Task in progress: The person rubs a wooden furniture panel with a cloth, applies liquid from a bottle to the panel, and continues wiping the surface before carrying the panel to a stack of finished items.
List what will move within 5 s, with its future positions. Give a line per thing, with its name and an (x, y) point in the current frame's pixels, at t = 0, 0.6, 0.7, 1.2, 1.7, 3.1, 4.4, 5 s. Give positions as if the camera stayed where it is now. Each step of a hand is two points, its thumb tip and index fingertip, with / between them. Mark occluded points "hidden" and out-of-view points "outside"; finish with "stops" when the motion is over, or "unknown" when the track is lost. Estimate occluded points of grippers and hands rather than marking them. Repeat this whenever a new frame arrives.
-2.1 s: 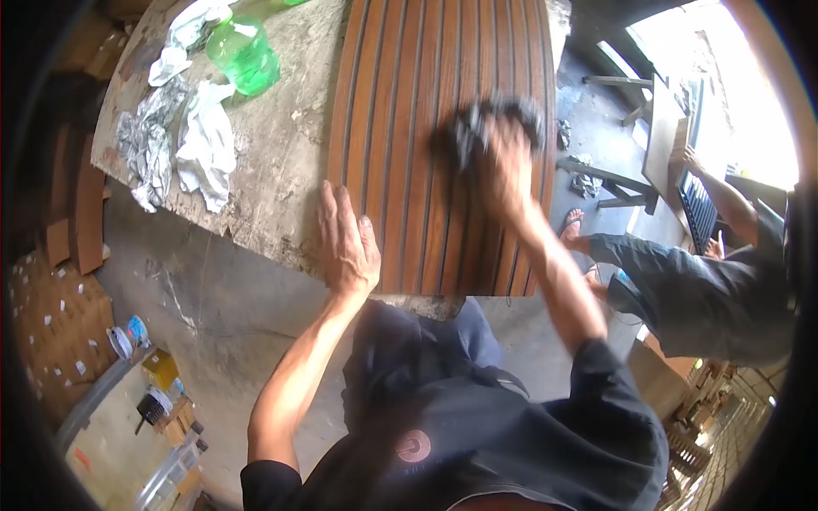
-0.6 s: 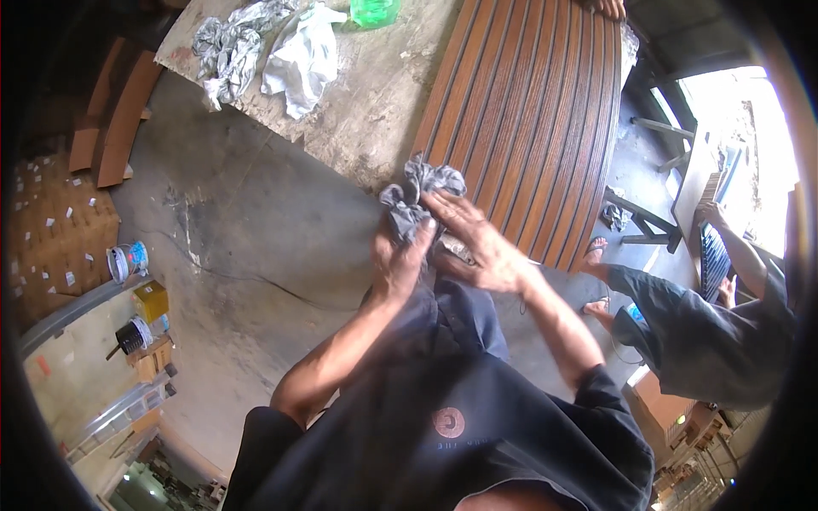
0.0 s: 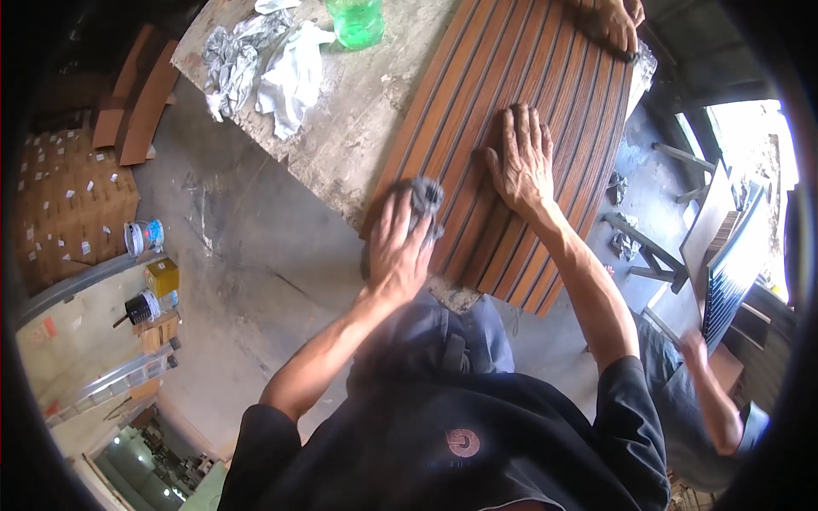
dark gray wiping cloth: (422, 202) (452, 141) (440, 152) (464, 119) (493, 42) (412, 201) (467, 91) (526, 266)
grooved brown wooden panel: (511, 134) (511, 134) (511, 134) (511, 134) (511, 134) (511, 134) (511, 134) (490, 160)
left hand: (429, 243)/(428, 215) (451, 179)/(454, 148) (436, 191)/(438, 169) (457, 156)/(463, 127) (501, 74)/(502, 58) (413, 241)/(416, 219) (464, 121)/(470, 102) (519, 293)/(530, 278)

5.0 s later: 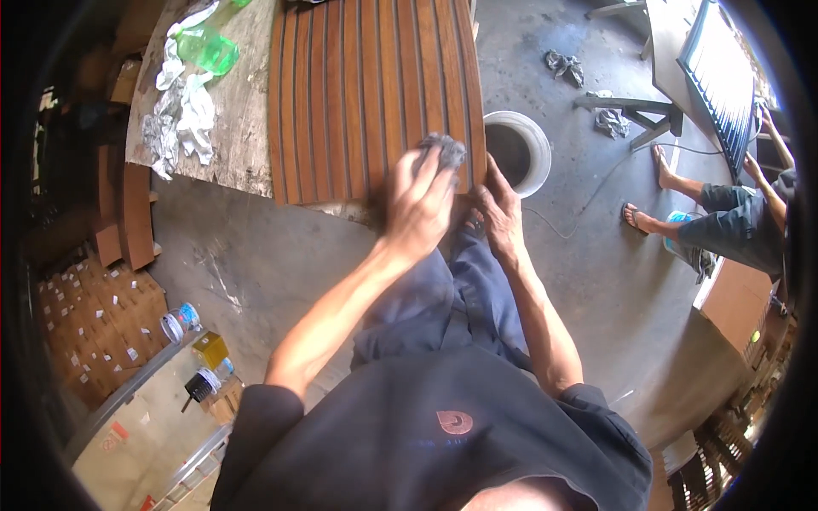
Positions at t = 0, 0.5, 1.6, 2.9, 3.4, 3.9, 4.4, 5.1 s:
dark gray wiping cloth: (441, 153) (460, 135) (438, 18) (469, 131) (441, 147) (443, 101) (440, 74) (424, 77)
grooved brown wooden panel: (377, 89) (378, 73) (353, 55) (378, 50) (356, 63) (356, 54) (359, 47) (351, 52)
left hand: (452, 185)/(454, 163) (466, 158)/(471, 145) (446, 30)/(445, 24) (470, 155)/(473, 141) (443, 163)/(449, 148) (448, 124)/(454, 112) (447, 91)/(448, 79) (425, 96)/(432, 86)
right hand: (478, 187)/(483, 156) (477, 181)/(482, 145) (461, 186)/(466, 152) (468, 194)/(475, 160) (471, 157)/(473, 126) (458, 169)/(462, 136) (438, 177)/(447, 146) (437, 171)/(443, 137)

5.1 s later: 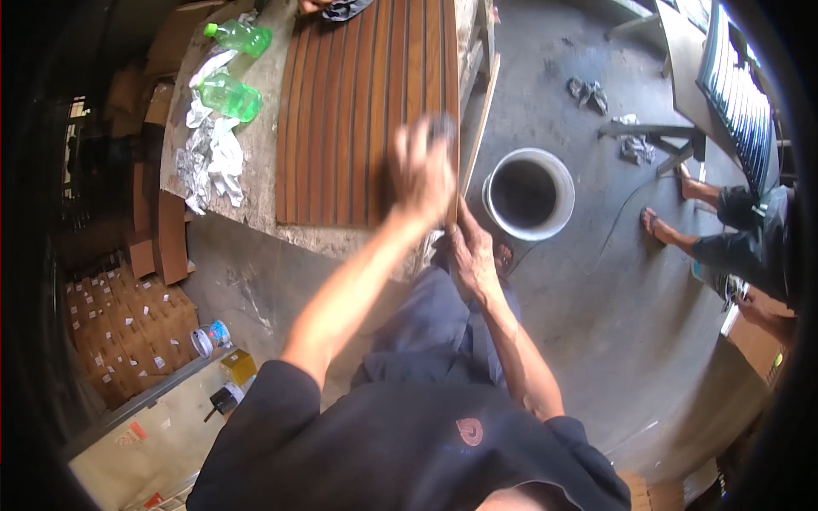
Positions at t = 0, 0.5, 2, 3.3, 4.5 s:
dark gray wiping cloth: (438, 129) (417, 266) (464, 195) (468, 138) (445, 43)
left hand: (440, 149)/(446, 137) (416, 288)/(424, 275) (379, 191)/(372, 150) (372, 189)/(369, 151) (382, 192)/(376, 151)
right hand: (453, 223)/(459, 188) (458, 224)/(469, 193) (458, 215)/(471, 186) (471, 156)/(482, 129) (452, 63)/(459, 43)

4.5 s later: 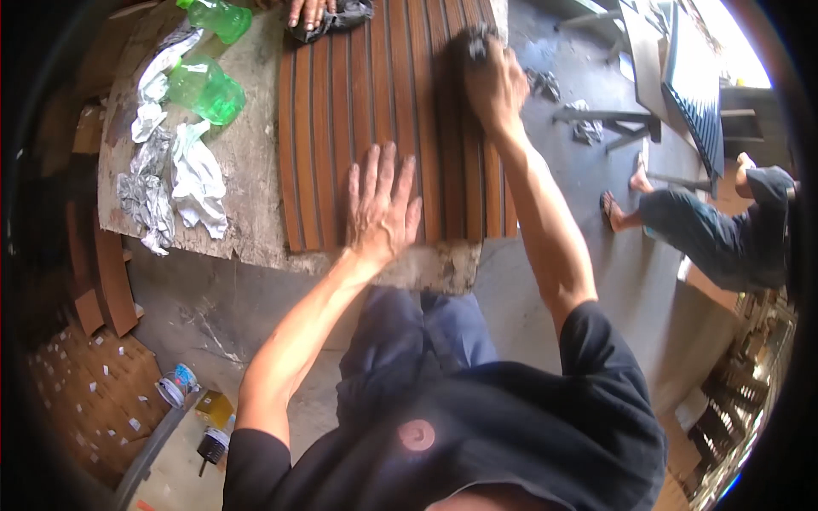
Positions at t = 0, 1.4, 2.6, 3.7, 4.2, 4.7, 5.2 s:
dark gray wiping cloth: (477, 46) (490, 231) (481, 170) (442, 191) (447, 172) (425, 40) outside
left hand: (415, 202)/(413, 158) (415, 204)/(410, 160) (413, 205)/(406, 164) (347, 206)/(329, 172) (345, 211)/(326, 177) (348, 210)/(331, 177) (352, 206)/(337, 174)
right hand: (483, 67)/(492, 48) (487, 234)/(500, 208) (483, 183)/(494, 156) (438, 202)/(450, 173) (445, 177)/(452, 150) (439, 62)/(448, 33) (447, 15)/outside

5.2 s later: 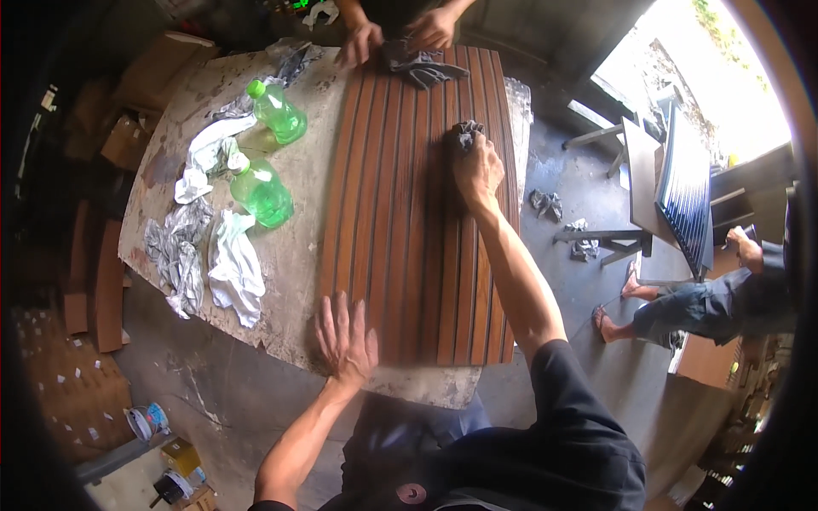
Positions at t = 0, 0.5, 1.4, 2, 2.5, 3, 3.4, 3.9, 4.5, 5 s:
dark gray wiping cloth: (467, 134) (438, 225) (394, 333) (421, 347) (380, 333) (408, 320) (414, 300) (418, 206) (419, 181) (391, 150)
left hand: (370, 329)/(359, 300) (375, 333)/(360, 304) (357, 327)/(345, 304) (355, 334)/(348, 311) (381, 351)/(365, 329) (415, 332)/(406, 313) (426, 311)/(417, 292) (427, 232)/(420, 216) (426, 206)/(422, 191) (411, 172)/(401, 158)
right hand: (463, 157)/(472, 142) (444, 240)/(449, 222) (401, 343)/(400, 318) (415, 362)/(432, 337) (435, 347)/(452, 312) (466, 265)/(486, 231) (468, 272)/(488, 237) (467, 272)/(487, 237) (462, 278)/(483, 239) (450, 279)/(472, 238)

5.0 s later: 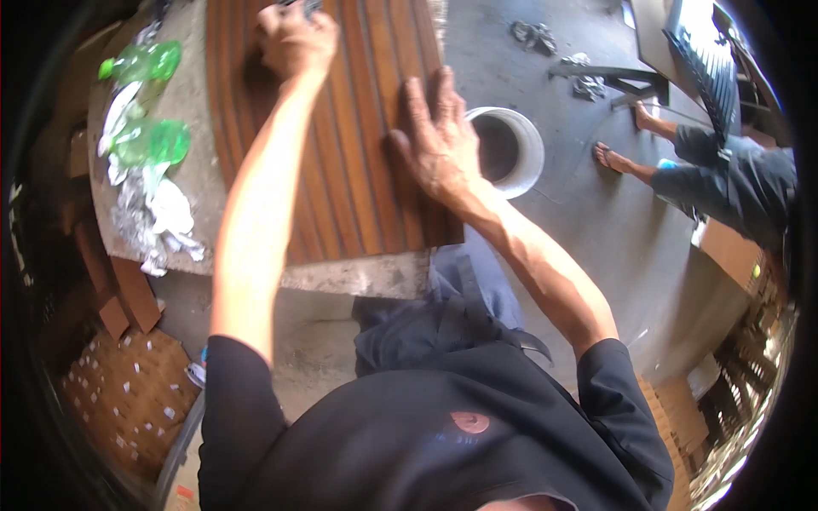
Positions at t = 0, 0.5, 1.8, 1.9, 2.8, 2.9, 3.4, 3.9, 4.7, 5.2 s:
dark gray wiping cloth: (299, 6) (337, 96) (250, 113) (233, 74) (293, 222) (290, 197) (340, 228) (379, 163) (354, 132) (352, 209)
left hand: (331, 21)/(318, 10) (353, 113)/(341, 96) (266, 123)/(253, 116) (248, 82)/(238, 78) (298, 231)/(295, 214) (301, 211)/(296, 194) (344, 238)/(344, 222) (384, 181)/(383, 164) (358, 155)/(354, 140) (360, 215)/(357, 198)
right hand: (405, 134)/(423, 79) (430, 131)/(443, 80) (452, 117)/(465, 70) unknown

